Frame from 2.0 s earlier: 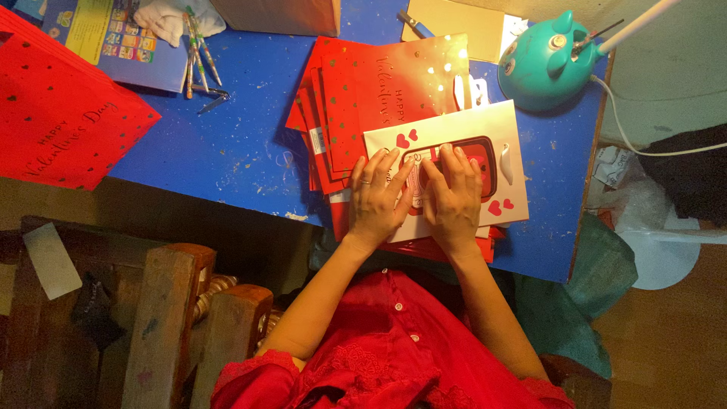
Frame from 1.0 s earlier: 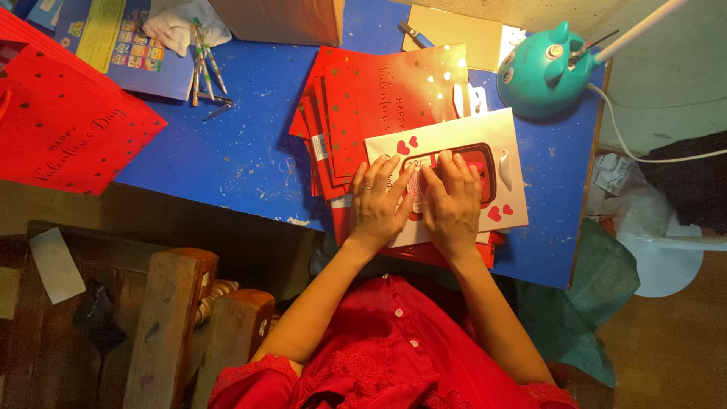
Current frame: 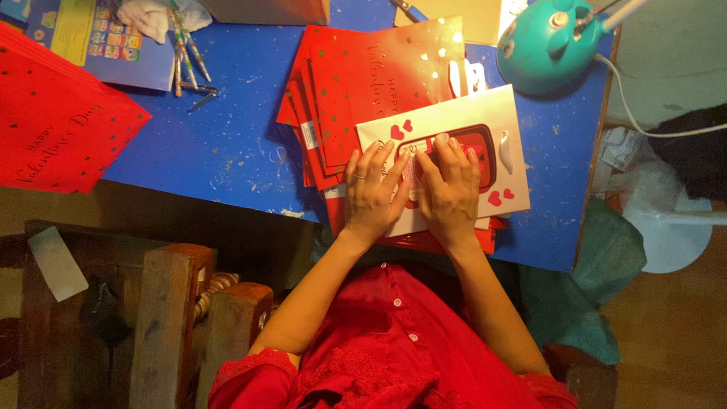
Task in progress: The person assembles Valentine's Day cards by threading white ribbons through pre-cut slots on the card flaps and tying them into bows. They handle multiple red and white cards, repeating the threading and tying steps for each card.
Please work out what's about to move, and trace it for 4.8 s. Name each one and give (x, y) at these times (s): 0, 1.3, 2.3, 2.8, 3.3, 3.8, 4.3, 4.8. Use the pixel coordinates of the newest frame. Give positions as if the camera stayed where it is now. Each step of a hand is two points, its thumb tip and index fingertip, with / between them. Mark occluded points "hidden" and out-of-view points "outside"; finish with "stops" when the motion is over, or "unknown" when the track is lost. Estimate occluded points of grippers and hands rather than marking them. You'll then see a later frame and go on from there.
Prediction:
white and red camera-print gift bag: (443, 160) (413, 169) (375, 166) stops
white ribbon: (505, 153) (467, 163) (417, 165) (405, 171) (401, 178) (399, 163) stops
left hand: (412, 177)/(407, 147) (439, 183)/(442, 162) (415, 165)/(413, 170) (413, 171)/(413, 173) (404, 157)/(400, 166) (408, 144)/(406, 138) (410, 143)/(407, 140) (415, 144)/(409, 142)
right hand: (424, 175)/(420, 149) (457, 181)/(485, 145) (432, 169)/(437, 139) (414, 164)/(418, 159) (431, 170)/(428, 170) (432, 165)/(432, 158) stops

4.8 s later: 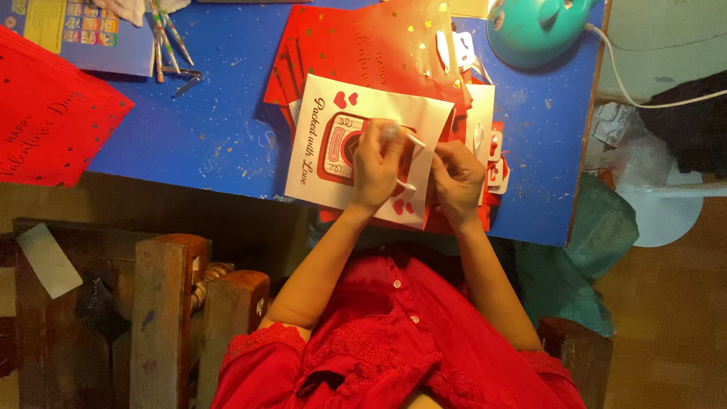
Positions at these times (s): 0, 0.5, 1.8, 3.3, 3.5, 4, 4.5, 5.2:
white ribbon: (392, 139) (401, 153) (386, 148) (342, 159) (340, 160) (340, 164) (349, 161) (365, 171)
left hand: (406, 123)/(401, 121) (430, 141)/(421, 141) (409, 128)/(406, 132) (424, 181)/(417, 165) (429, 191)/(416, 165) (422, 174)/(408, 164) stops
right hand: (424, 146)/(424, 140) (427, 147)/(426, 135) (428, 148)/(428, 143) (448, 145)/(438, 133) (446, 165)/(436, 151) (425, 187)/(423, 175) (422, 187)/(421, 176) (424, 179)/(423, 172)

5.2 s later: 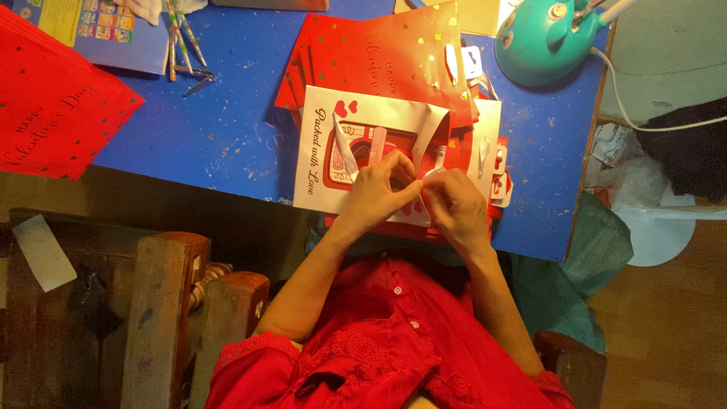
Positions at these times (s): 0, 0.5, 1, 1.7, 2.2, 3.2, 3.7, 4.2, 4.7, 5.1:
white and red camera-print gift bag: (371, 157) (371, 157) (371, 157) (371, 156) (370, 156) (370, 156) (369, 155) (370, 155) (372, 156) (416, 103)
white ribbon: (369, 178) (437, 180) (473, 175) (481, 168) (493, 160) (492, 157) (506, 151) (510, 90) (539, 108) (539, 108)
left hand: (422, 183)/(409, 176) (419, 183)/(407, 177) (419, 183)/(407, 180) (421, 181)/(407, 177) (420, 199)/(413, 185) (409, 198)/(415, 189) (426, 191)/(412, 176) (422, 190)/(409, 177) (402, 184)/(394, 171) (396, 190)/(395, 197)
right hand: (427, 189)/(427, 182) (424, 190)/(426, 184) (425, 194)/(426, 183) (446, 175)/(447, 168) (429, 193)/(430, 184) (434, 196)/(429, 185) (449, 181)/(441, 171) (519, 115)/(524, 89) (440, 164)/(437, 161) (466, 156)/(467, 143)

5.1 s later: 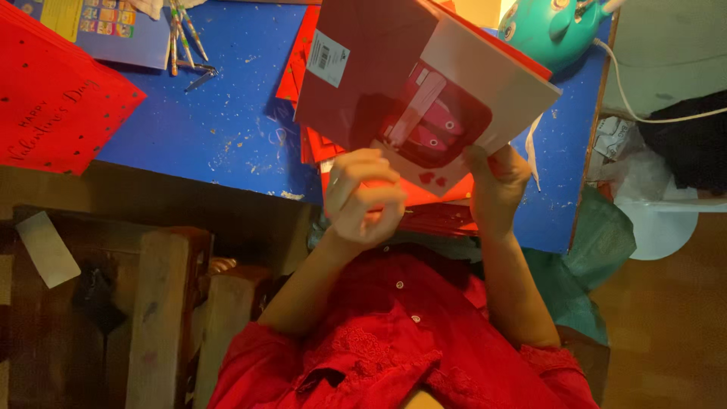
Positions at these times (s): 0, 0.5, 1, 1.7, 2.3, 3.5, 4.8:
white and red camera-print gift bag: (418, 97) (383, 143) (381, 146) (369, 143) stops
white ribbon: hidden (440, 146) (429, 154) (413, 162) (415, 151) (410, 152) (385, 158)
left hand: (399, 182)/(398, 188) (443, 157)/(439, 136) (423, 161)/(422, 160) (428, 155)/(426, 145) (431, 155)/(426, 134) (425, 149)/(423, 141) (423, 152)/(428, 146)
right hand: (468, 149)/(469, 136) (469, 148)/(458, 126) (434, 157)/(429, 156) (447, 149)/(445, 150) (441, 153)/(438, 149) (434, 156)/(430, 151) (434, 155)/(430, 149)

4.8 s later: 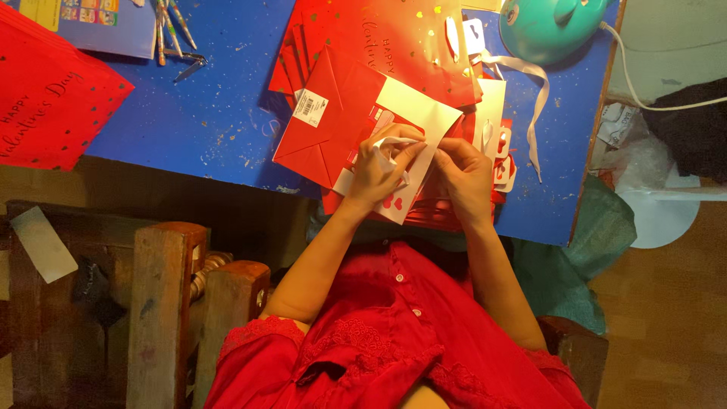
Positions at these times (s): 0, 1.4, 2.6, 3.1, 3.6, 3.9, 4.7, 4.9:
white and red camera-print gift bag: (367, 136) (354, 134) (382, 127) stops
white ribbon: (383, 150) (326, 121) (349, 137) (346, 138) (360, 138) (393, 153) stops
left hand: (422, 144)/(427, 137) (341, 103)/(297, 69) (419, 172)/(422, 165) (421, 174)/(421, 161) stops
right hand: (433, 146)/(429, 139) (437, 145)/(429, 138) (426, 174)/(427, 165) (428, 173)/(431, 170) (426, 173)/(431, 164) (466, 154)/(474, 150) (429, 174)/(434, 165) (429, 169)/(432, 171)

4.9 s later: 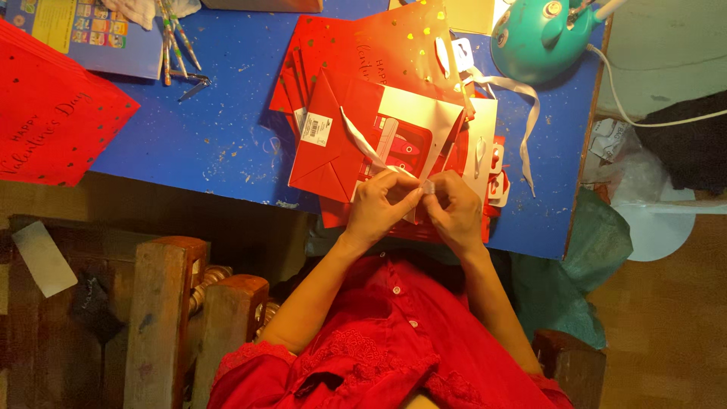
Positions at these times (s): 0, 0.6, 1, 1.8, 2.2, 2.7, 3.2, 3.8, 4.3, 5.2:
white and red camera-print gift bag: (375, 145) (375, 145) (375, 144) (375, 145) (374, 145) (373, 144) (371, 145) (364, 147) (366, 146) (332, 146)
white ribbon: (392, 170) (431, 184) (479, 164) (450, 159) (448, 160) (449, 158) (444, 165) (458, 150) (504, 77) (493, 81)
left hand: (420, 191)/(418, 181) (417, 191)/(415, 180) (420, 191)/(414, 168) (419, 190)/(413, 170) (419, 189)/(418, 181) (413, 189)/(417, 181) (414, 185)/(417, 180) (425, 184)/(416, 157) (431, 191)/(424, 160) (400, 207)/(400, 171)
right hand: (426, 183)/(428, 185) (422, 190)/(432, 178) (467, 170)/(492, 156) (439, 181)/(438, 175) (438, 183)/(431, 173) (436, 184)/(430, 174) (439, 191)/(424, 170) (460, 176)/(445, 156) (537, 81)/(538, 52) (394, 129)/(393, 93)

